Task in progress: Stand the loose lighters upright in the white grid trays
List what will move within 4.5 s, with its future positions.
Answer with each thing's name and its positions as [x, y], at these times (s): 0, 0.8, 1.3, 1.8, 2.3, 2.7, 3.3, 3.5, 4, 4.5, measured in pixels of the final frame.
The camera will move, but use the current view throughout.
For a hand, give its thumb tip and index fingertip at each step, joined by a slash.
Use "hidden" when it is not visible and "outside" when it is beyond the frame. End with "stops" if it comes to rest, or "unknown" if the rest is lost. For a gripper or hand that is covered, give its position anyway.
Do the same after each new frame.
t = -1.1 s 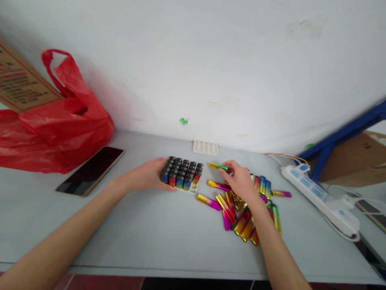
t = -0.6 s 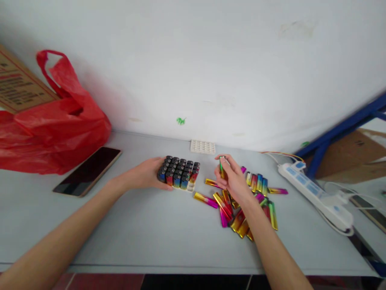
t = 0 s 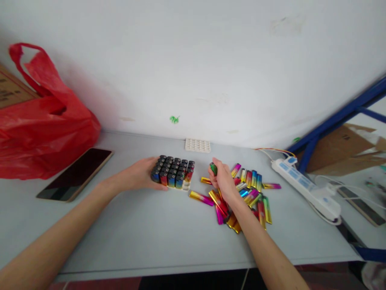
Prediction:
green and gold lighter: [214, 170] [199, 185] [188, 176] [188, 179] [188, 179] [188, 179] [191, 175] stops
magenta and gold lighter: [201, 198] [201, 198] [201, 198] [200, 197] [203, 177] [208, 170] [212, 172] [211, 172] [215, 170] [200, 181]
right hand: [209, 157]/[213, 175] [193, 175]/[199, 182] [183, 180]/[192, 184] [198, 203]/[200, 198] [198, 180]/[198, 178] [203, 165]/[202, 171] [202, 168]/[210, 182] [201, 167]/[211, 182] [205, 166]/[207, 174] [194, 179]/[200, 188]

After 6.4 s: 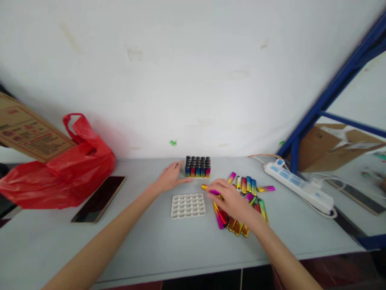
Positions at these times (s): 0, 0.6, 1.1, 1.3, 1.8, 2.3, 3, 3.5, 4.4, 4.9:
white grid tray: [188, 206] [189, 196] [201, 191] stops
magenta and gold lighter: [210, 190] [210, 173] [206, 174] [207, 176] [212, 181] [211, 182] [198, 183] [192, 181] stops
red and gold lighter: [221, 214] [221, 214] [221, 214] [221, 214] [221, 214] [221, 214] [221, 214] [221, 214] [220, 213] [216, 183]
right hand: [205, 196]/[203, 193] [208, 175]/[204, 173] [202, 166]/[202, 172] [201, 167]/[202, 177] [202, 178]/[212, 189] [202, 179]/[210, 189] [195, 181]/[200, 189] [189, 182]/[192, 186] [218, 216]/[221, 213] [214, 170]/[214, 177]

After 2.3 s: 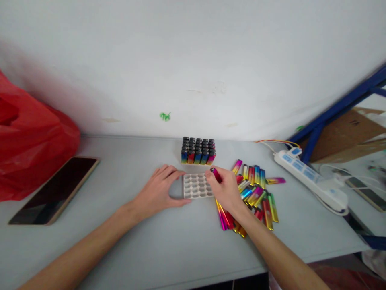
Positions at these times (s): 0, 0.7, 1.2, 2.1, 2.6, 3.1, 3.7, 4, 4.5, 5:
magenta and gold lighter: [216, 175] [199, 176] [190, 171] [187, 172] stops
red and gold lighter: [226, 214] [226, 214] [226, 214] [224, 212] [227, 181] [213, 173] [213, 177] [210, 172] [196, 175] [192, 174]
left hand: [188, 200]/[185, 178] [191, 202]/[187, 179] [191, 201]/[186, 181] [191, 200]/[185, 179] [190, 198]/[183, 179] [190, 201]/[184, 179] [190, 201]/[184, 179] [190, 201]/[184, 180] [191, 202]/[179, 184] [191, 200]/[178, 184]
right hand: [205, 170]/[214, 184] [196, 174]/[200, 182] [186, 173]/[190, 176] [222, 216]/[224, 210] [227, 163]/[223, 171] [200, 168]/[214, 181] [202, 172]/[213, 184] [202, 169]/[206, 178] [195, 175]/[195, 180] [189, 177]/[189, 176]

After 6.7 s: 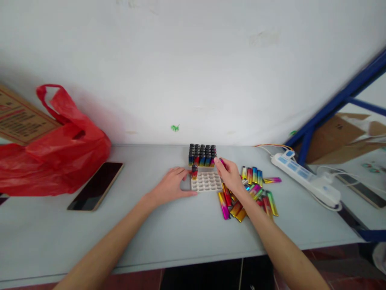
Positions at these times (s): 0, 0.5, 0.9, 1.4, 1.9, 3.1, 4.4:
magenta and gold lighter: [223, 164] [216, 171] [217, 170] [202, 179] [195, 178] stops
silver and gold lighter: [244, 173] [244, 173] [244, 173] [244, 173] [244, 173] [231, 161] [211, 175]
right hand: [213, 158]/[220, 171] [208, 169]/[214, 178] [209, 168]/[213, 176] [200, 174]/[207, 182] [192, 180]/[197, 182] [226, 154]/[225, 161] [203, 174]/[210, 182]

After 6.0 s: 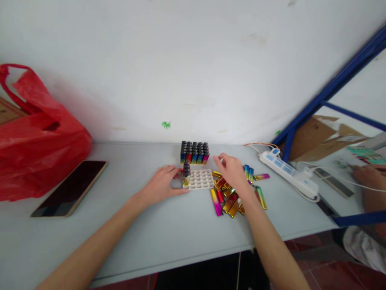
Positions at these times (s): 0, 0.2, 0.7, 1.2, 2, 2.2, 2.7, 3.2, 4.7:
blue and gold lighter: [247, 171] [247, 167] [235, 162] [210, 161] [206, 171] [207, 171] [197, 179] [189, 182] [181, 185]
blue and gold lighter: [251, 175] [251, 175] [251, 175] [251, 175] [251, 175] [251, 175] [251, 175] [251, 175] [210, 167]
left hand: [190, 192]/[182, 178] [190, 191]/[182, 177] [190, 192]/[182, 177] [190, 192]/[183, 178] [189, 192]/[182, 178] [189, 192]/[182, 178] [190, 193]/[183, 177] [190, 193]/[183, 177] [181, 194]/[180, 180]
right hand: [215, 159]/[217, 165] [243, 161]/[245, 162] [232, 162]/[234, 163] [205, 159]/[204, 164] [197, 168]/[204, 178] [199, 168]/[204, 176] [192, 174]/[202, 182] [186, 186]/[192, 187] [202, 164]/[204, 168]

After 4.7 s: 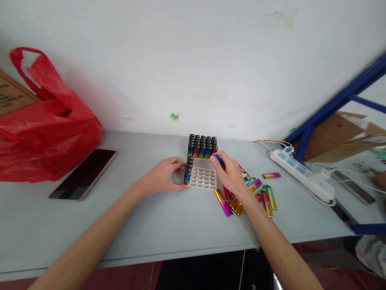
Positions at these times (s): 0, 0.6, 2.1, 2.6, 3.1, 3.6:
blue and gold lighter: [220, 161] [216, 166] [196, 166] stops
magenta and gold lighter: [223, 202] [223, 202] [223, 202] [222, 204] [227, 182] [210, 163]
right hand: [211, 158]/[211, 162] [206, 163]/[212, 172] [195, 168]/[197, 167] [224, 203]/[225, 200] [227, 180]/[225, 178] [207, 150]/[208, 163]

